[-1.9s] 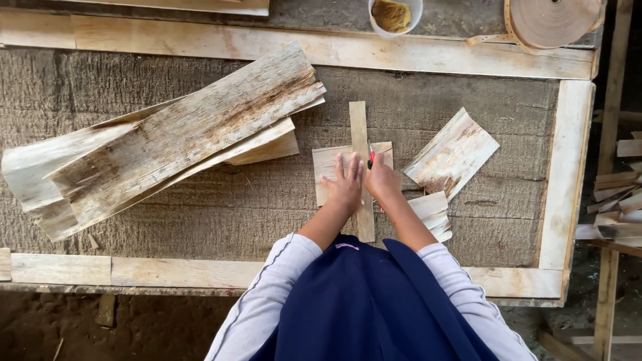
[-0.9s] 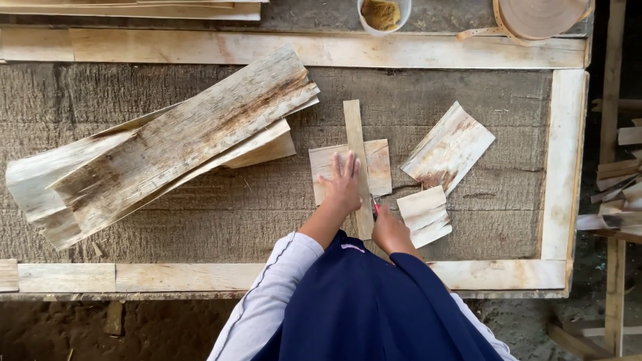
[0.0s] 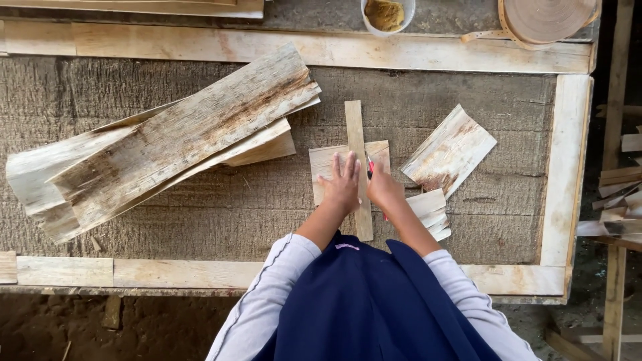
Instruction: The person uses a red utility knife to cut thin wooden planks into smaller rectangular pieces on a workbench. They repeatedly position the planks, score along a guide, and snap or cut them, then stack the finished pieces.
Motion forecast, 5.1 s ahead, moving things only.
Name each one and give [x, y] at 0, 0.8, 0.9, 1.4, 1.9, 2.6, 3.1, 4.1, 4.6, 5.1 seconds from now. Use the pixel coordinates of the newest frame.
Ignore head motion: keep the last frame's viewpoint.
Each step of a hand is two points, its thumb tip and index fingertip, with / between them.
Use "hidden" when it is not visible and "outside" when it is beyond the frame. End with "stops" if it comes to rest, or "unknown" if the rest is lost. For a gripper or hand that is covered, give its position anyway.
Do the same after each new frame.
red utility knife: [371, 168] [376, 218] [379, 220] [390, 159] [392, 156] [371, 169] [372, 178] [423, 157] [372, 182] [379, 177]
left hand: [357, 203]/[358, 164] [359, 202]/[358, 164] [359, 203]/[358, 164] [357, 203]/[357, 165] [357, 203]/[357, 164] [356, 204]/[357, 165] [355, 202]/[358, 164] [357, 197]/[359, 166] [337, 181]/[314, 155] [333, 173]/[317, 159]
right hand: [366, 183]/[373, 176] [380, 235]/[380, 229] [382, 237]/[383, 230] [379, 173]/[388, 171] [382, 166]/[387, 162] [358, 178]/[374, 176] [365, 187]/[377, 185] [411, 167]/[421, 161] [365, 192]/[376, 187] [361, 187]/[382, 180]

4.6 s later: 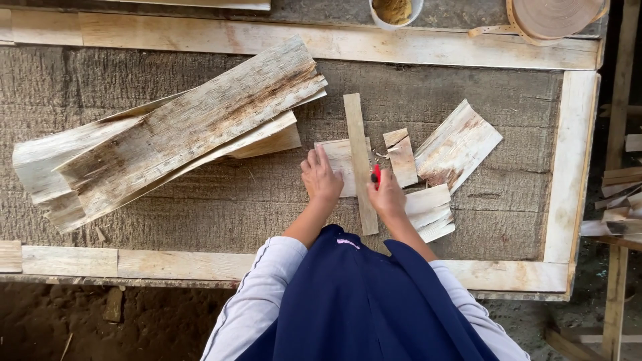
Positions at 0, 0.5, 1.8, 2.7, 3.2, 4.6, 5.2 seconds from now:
red utility knife: [376, 175] [383, 170] [387, 173] [438, 179] [416, 158] [376, 192] [288, 174]
square wood veneer piece: [339, 168] [344, 170] [337, 153] [471, 183] stops
small veneer offcut: [400, 157] [400, 157] [400, 157] [412, 164] [409, 152] [432, 256] [432, 256]
left hand: [341, 174]/[318, 147] [337, 166]/[321, 152] [315, 147]/[319, 139] [395, 174]/[395, 159] [396, 160]/[389, 140] [356, 217]/[353, 217] [263, 173]/[268, 170]
right hand: [368, 185]/[379, 180] [365, 180]/[386, 173] [369, 177]/[383, 176] [421, 183]/[433, 181] [400, 167]/[418, 161] [373, 201]/[388, 191] [282, 176]/[286, 171]

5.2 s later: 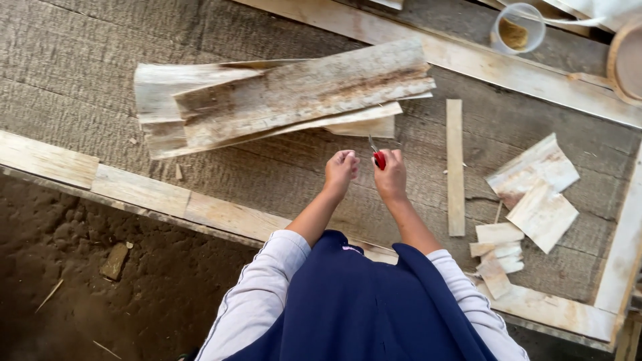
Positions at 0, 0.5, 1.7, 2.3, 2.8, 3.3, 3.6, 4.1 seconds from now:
red utility knife: [379, 159] [326, 121] [343, 128] [415, 168] [461, 200] [451, 202] [407, 213] [404, 213]
narrow wooden guide strip: [455, 167] [455, 167] [455, 167] [455, 167] [453, 158] [458, 154] [407, 171] [404, 174]
long thin wooden plank: [304, 95] [304, 98] [330, 157] [320, 172] [335, 175] [350, 169] stops
left hand: [352, 154]/[354, 153] [330, 140]/[323, 140] [314, 194]/[347, 180] [377, 196]/[378, 191] [375, 162]/[371, 158] [388, 180]/[400, 160] [392, 187]/[394, 164] [391, 187]/[404, 165]
right hand: [373, 160]/[379, 156] [331, 123]/[325, 110] [347, 141]/[345, 139] [417, 174]/[416, 167] [457, 203]/[462, 205] [433, 198]/[459, 180] [401, 215]/[418, 191] [395, 216]/[416, 192]

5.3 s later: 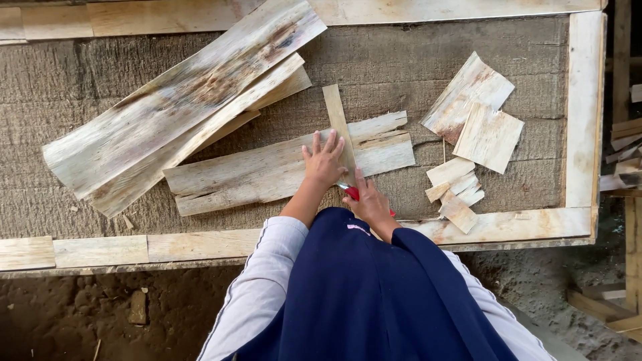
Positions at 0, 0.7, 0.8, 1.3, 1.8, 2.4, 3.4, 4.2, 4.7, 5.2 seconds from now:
red utility knife: [353, 193] [389, 180] [392, 173] [362, 156] [364, 157] [370, 166] [354, 142] [360, 169] [364, 192] [358, 152]
right hand: [344, 201]/[358, 169] [384, 187]/[389, 178] [385, 177]/[392, 168] [356, 164]/[362, 161] [356, 163]/[364, 159] [363, 170]/[369, 167] [353, 155]/[359, 139] [363, 185]/[367, 167] [366, 210]/[372, 190] [361, 167]/[361, 142]

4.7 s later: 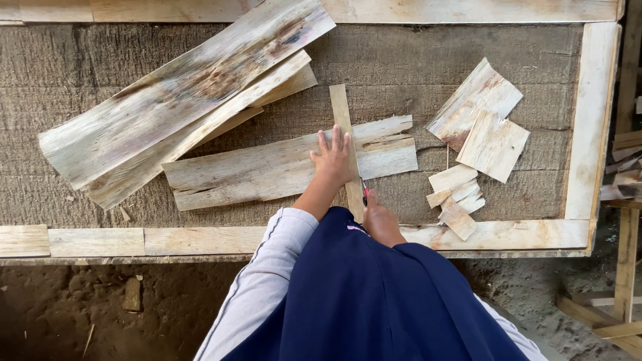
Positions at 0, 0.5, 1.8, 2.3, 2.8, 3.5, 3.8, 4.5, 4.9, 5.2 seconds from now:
red utility knife: [365, 194] [361, 155] [363, 190] [366, 171] [357, 150] [362, 184] [363, 194] [358, 158] [358, 160] [360, 175]
right hand: [365, 212]/[373, 193] [364, 170]/[364, 144] [369, 207]/[366, 181] [370, 189]/[369, 162] [360, 165]/[357, 140] [368, 203]/[363, 176] [368, 216]/[365, 189] [364, 172]/[360, 147] [363, 175]/[360, 148] [366, 190]/[362, 166]

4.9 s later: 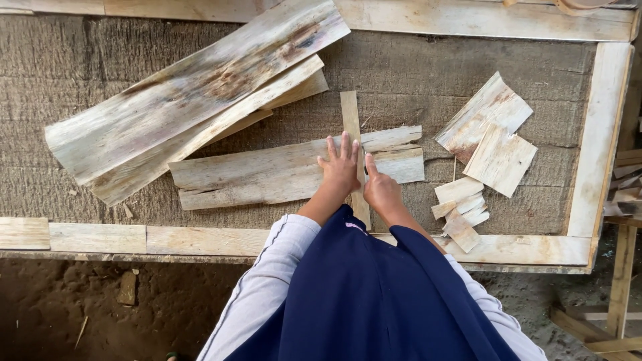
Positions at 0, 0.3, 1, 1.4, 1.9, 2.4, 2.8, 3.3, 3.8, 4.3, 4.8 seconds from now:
red utility knife: [366, 167] [367, 182] [368, 197] [370, 206] [417, 161] [401, 158] [436, 159] [369, 162] [365, 171] [369, 181] [375, 159]
right hand: [370, 182]/[368, 155] [373, 198]/[369, 173] [375, 220]/[372, 193] [376, 226]/[374, 200] [410, 173]/[421, 161] [400, 175]/[403, 167] [430, 170]/[433, 166] [369, 177]/[376, 154] [365, 186]/[373, 164] [370, 198]/[376, 175] [373, 173]/[379, 154]

